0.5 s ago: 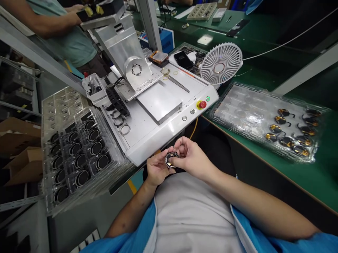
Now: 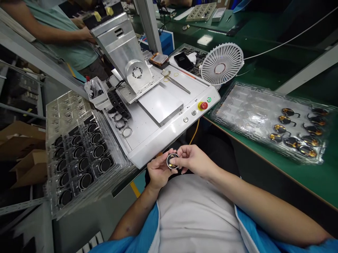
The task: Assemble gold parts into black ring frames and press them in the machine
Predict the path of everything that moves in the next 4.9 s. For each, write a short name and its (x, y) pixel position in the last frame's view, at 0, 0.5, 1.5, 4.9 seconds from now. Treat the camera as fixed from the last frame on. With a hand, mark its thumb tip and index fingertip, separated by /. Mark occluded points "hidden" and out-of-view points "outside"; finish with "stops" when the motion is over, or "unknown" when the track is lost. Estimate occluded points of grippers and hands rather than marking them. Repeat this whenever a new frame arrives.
black ring frame with gold part: (172, 161) (163, 150) (168, 154) (33, 156)
left hand: (177, 171)/(166, 153) (165, 157)/(157, 144) (174, 160)/(163, 143) (37, 161)/(44, 167)
right hand: (167, 162)/(178, 157) (162, 139)/(172, 137) (166, 153)/(176, 156) unknown

